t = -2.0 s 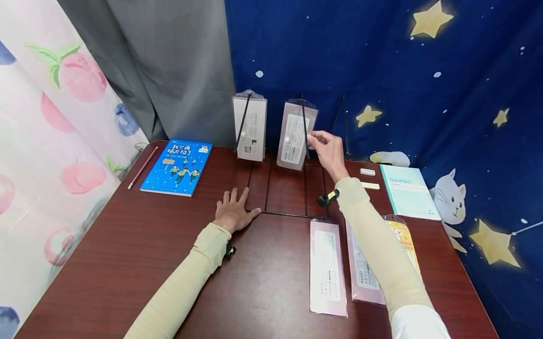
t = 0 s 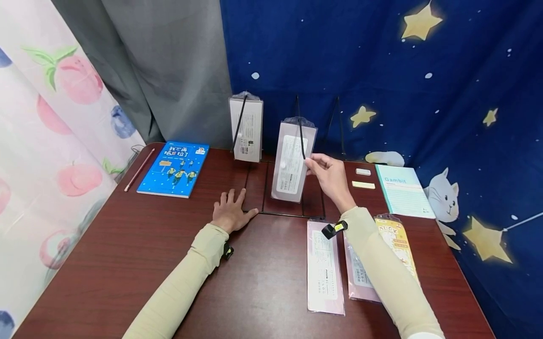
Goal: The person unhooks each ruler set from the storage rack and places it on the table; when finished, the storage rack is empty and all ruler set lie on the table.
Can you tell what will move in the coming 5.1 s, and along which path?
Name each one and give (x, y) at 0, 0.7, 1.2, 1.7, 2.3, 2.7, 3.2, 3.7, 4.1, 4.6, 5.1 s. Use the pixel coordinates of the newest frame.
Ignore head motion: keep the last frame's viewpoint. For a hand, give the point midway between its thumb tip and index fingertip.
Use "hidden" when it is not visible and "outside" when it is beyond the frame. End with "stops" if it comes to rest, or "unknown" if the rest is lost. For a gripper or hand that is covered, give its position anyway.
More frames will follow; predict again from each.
lavender ruler set with white label: (293, 161) (292, 169) (293, 176) (295, 187) (296, 200) (293, 218) (285, 248) (285, 258) (285, 262) stops
right hand: (300, 159) (300, 167) (301, 175) (304, 187) (306, 201) (303, 217) (295, 238) (293, 247) (293, 252) (297, 251) (312, 205)

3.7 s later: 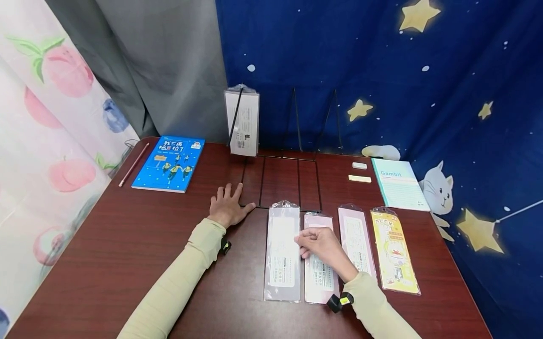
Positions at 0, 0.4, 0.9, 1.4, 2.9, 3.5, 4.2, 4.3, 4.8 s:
white ruler set: (243, 122) (243, 122) (243, 122) (243, 122) (243, 122) (243, 123) (242, 128) (240, 130) (243, 141)
right hand: (291, 241) (290, 246) (294, 245) (309, 199) stops

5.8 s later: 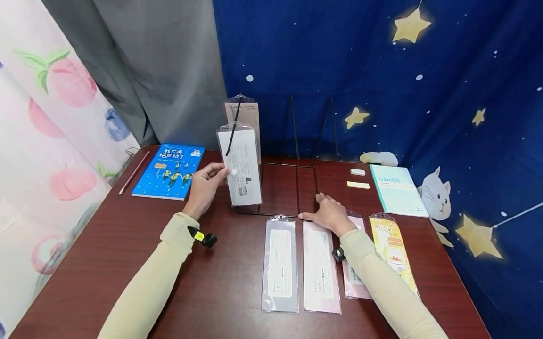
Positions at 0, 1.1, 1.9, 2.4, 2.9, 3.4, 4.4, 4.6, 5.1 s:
white ruler set: (241, 166) (240, 183) (237, 197) (234, 204) (240, 231) (242, 251) (239, 261) stops
left hand: (224, 167) (222, 185) (218, 201) (216, 207) (221, 231) (226, 246) (220, 254) (217, 239) (217, 182)

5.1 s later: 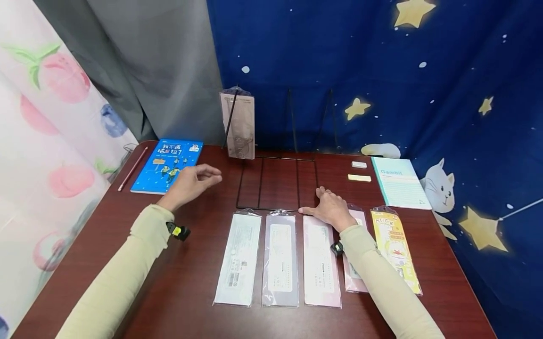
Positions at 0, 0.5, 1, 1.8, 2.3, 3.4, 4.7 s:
beige ruler set: (239, 125) (239, 125) (240, 124) (240, 134) (238, 145) (233, 164) (223, 198)
left hand: (215, 178) (217, 141) (224, 121) (223, 132) (219, 143) (216, 160) (206, 195)

